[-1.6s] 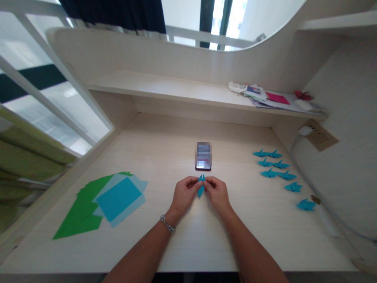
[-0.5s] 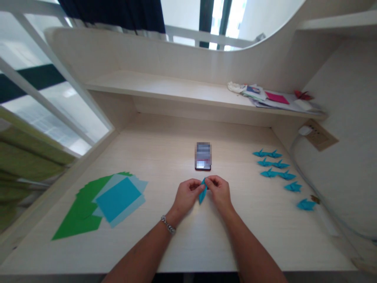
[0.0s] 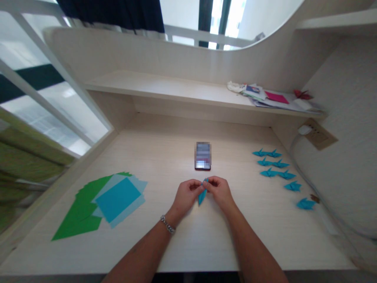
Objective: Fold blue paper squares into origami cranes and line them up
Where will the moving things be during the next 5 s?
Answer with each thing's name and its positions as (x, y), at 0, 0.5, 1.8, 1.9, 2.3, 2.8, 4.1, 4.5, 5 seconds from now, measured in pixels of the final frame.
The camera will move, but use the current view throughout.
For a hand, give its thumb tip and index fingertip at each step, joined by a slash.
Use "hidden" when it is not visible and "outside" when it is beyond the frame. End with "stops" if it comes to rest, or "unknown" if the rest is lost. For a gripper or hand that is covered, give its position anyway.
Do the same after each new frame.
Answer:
blue origami crane: (203, 193) (204, 195) (196, 181) (198, 181) (203, 178) (202, 181) (203, 185) stops
left hand: (206, 187)/(206, 187) (207, 190)/(207, 190) (199, 181)/(198, 180) (199, 181)/(196, 179) (204, 187)/(201, 183) (202, 184)/(199, 179) (201, 187)/(203, 183) stops
right hand: (203, 184)/(204, 184) (206, 182)/(206, 183) (200, 189)/(200, 187) (203, 185)/(204, 183) (205, 181)/(207, 175) (204, 182)/(206, 179) (204, 187)/(205, 183) stops

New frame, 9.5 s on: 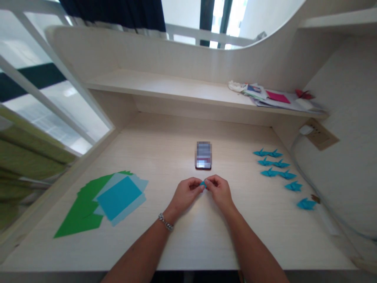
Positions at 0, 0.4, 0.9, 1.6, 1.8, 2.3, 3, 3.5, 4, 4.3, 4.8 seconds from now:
left hand: (204, 187)/(205, 187) (200, 182)/(200, 177) (200, 181)/(197, 179) (203, 185)/(199, 181) (202, 185)/(200, 180) (203, 186)/(200, 181) (203, 184)/(202, 182) (204, 187)/(206, 187) (203, 183)/(204, 183) (201, 181)/(203, 180) (201, 181)/(203, 179)

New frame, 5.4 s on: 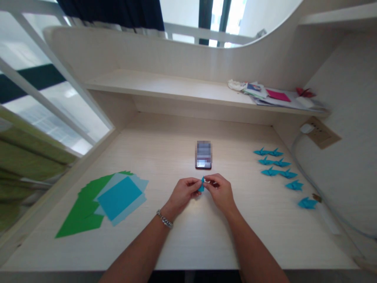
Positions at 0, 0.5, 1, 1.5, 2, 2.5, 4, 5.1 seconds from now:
left hand: (202, 183)/(204, 184) (203, 187)/(205, 186) (203, 186)/(204, 183) (203, 185)/(203, 182) (202, 183)/(202, 181) (203, 183)/(202, 182) (204, 184)/(201, 187) (201, 182)/(201, 177)

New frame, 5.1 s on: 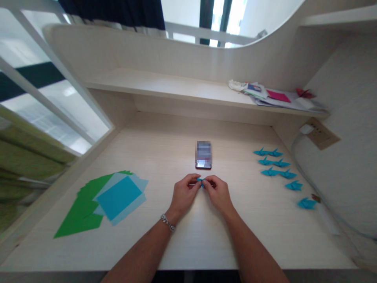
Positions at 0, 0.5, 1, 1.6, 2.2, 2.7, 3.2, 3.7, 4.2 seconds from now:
left hand: (201, 182)/(201, 177) (201, 182)/(201, 178) (202, 183)/(201, 185) (203, 185)/(202, 191) (200, 178)/(200, 184) (201, 179)/(200, 184) (202, 182)/(202, 190) (202, 180)/(201, 187) (199, 179)/(198, 186)
right hand: (205, 182)/(203, 183) (205, 182)/(205, 179) (205, 184)/(204, 189) (204, 184)/(205, 189) (208, 178)/(208, 184) (209, 178)/(208, 184) (206, 182)/(208, 188) (209, 178)/(210, 185) (211, 176)/(209, 185)

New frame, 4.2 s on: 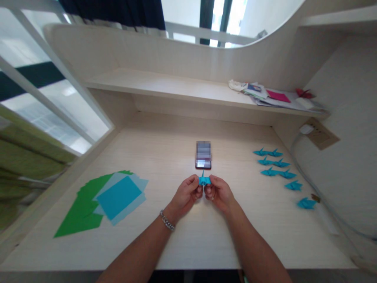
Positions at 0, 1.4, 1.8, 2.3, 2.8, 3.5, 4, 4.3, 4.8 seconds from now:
blue origami crane: (204, 181) (208, 176) (204, 176) (205, 172) (215, 169) (273, 182) (274, 182) stops
left hand: (199, 179)/(198, 186) (191, 173)/(191, 182) (195, 176)/(194, 181) (197, 177)/(198, 182) (196, 178)/(198, 184) (209, 197)/(207, 197) stops
right hand: (210, 176)/(209, 185) (215, 173)/(216, 180) (219, 170)/(215, 181) (205, 179)/(208, 177) (220, 173)/(219, 174) (277, 187)/(276, 186) stops

